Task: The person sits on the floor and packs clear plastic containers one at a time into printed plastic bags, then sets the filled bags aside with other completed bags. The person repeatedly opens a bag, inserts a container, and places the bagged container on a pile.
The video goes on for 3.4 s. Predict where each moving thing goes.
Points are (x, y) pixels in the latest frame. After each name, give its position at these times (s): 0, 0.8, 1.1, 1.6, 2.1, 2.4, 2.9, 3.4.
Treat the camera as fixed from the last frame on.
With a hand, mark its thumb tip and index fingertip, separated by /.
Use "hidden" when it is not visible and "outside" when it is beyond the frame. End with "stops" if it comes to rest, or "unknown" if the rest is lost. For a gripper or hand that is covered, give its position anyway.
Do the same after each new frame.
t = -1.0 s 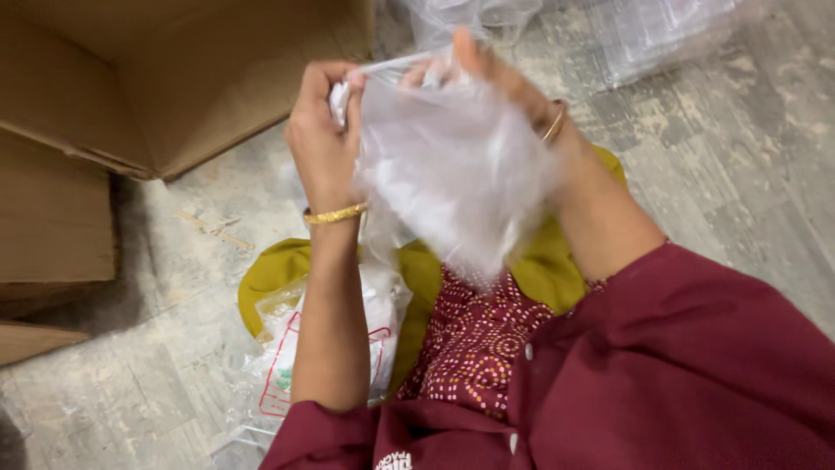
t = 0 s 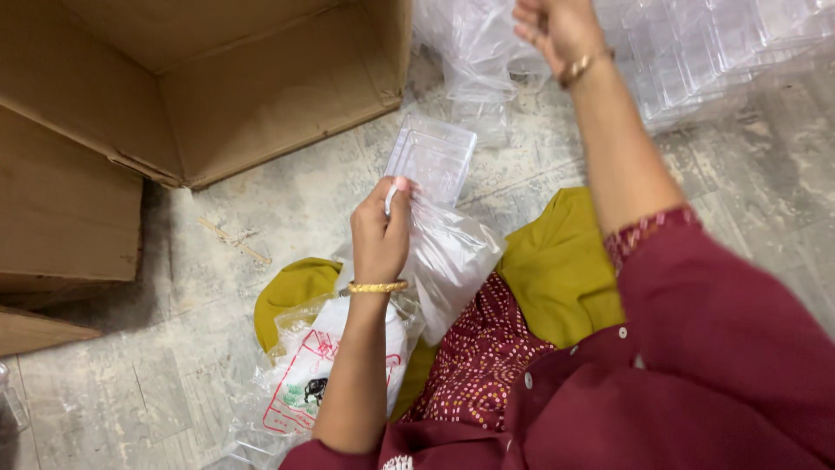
bunch of white plastic bags: (437, 255) (442, 256) (411, 269) (429, 229) (419, 228) (426, 230) (425, 231) (439, 229)
thin translucent plastic bag: hidden (454, 231) (447, 220) (461, 179) (492, 157) (479, 154) hidden hidden
left hand: (403, 182)/(412, 195) (412, 178)/(423, 185) (365, 201)/(371, 217) (381, 179)/(375, 173) (394, 163)/(398, 163) (408, 156)/(407, 148) (401, 173)/(400, 159) (388, 173)/(411, 171)

